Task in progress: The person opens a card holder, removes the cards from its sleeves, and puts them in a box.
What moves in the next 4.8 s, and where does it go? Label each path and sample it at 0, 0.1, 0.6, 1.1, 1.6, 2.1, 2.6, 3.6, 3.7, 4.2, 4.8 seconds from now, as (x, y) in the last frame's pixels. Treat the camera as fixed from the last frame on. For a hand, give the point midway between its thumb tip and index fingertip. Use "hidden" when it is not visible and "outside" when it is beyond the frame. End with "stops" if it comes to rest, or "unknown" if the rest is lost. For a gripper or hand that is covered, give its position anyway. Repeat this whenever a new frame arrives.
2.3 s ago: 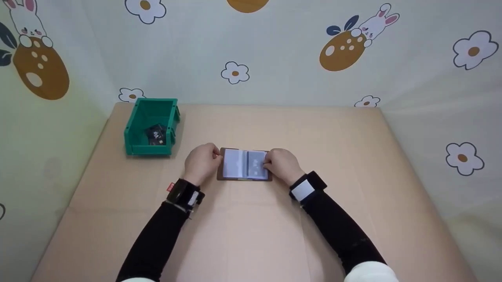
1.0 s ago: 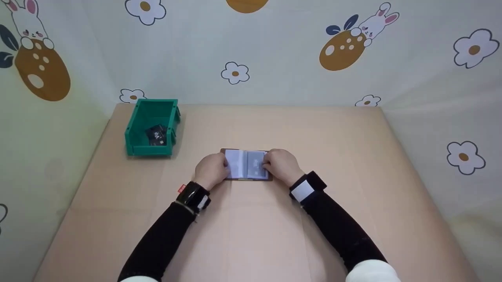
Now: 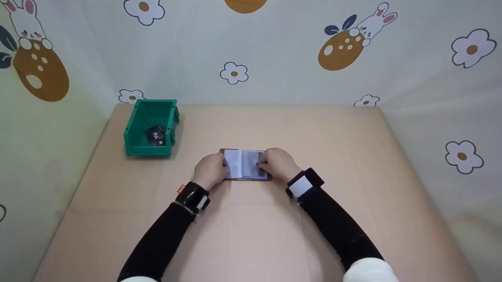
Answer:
left hand: (222, 172) (222, 172) (222, 172) (230, 169) (244, 176) (246, 174) (249, 172) (223, 172) (221, 170) (219, 174) (218, 174)

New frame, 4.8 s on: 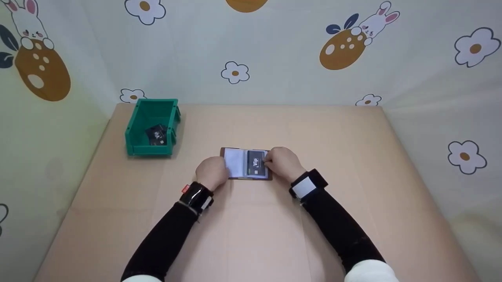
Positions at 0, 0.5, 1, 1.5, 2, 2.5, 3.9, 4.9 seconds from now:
black VIP card: (256, 163) (256, 163) (256, 163) (256, 163) (256, 163) (256, 163) (236, 162) (232, 161)
left hand: (219, 174) (219, 174) (230, 169) (240, 170) (243, 170) (243, 169) (223, 169) (219, 168)

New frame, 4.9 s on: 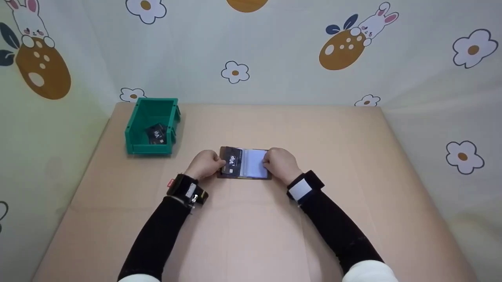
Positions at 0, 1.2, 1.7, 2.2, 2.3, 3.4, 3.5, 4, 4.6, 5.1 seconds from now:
black VIP card: (231, 161) (154, 128) (158, 132) stops
left hand: (218, 167) (141, 135) (142, 135) (183, 143) (193, 147) (223, 170) stops
right hand: (261, 166) (261, 166) (261, 166) (261, 166) (261, 166) (261, 166) (261, 166) (254, 168) (248, 167) (247, 167)

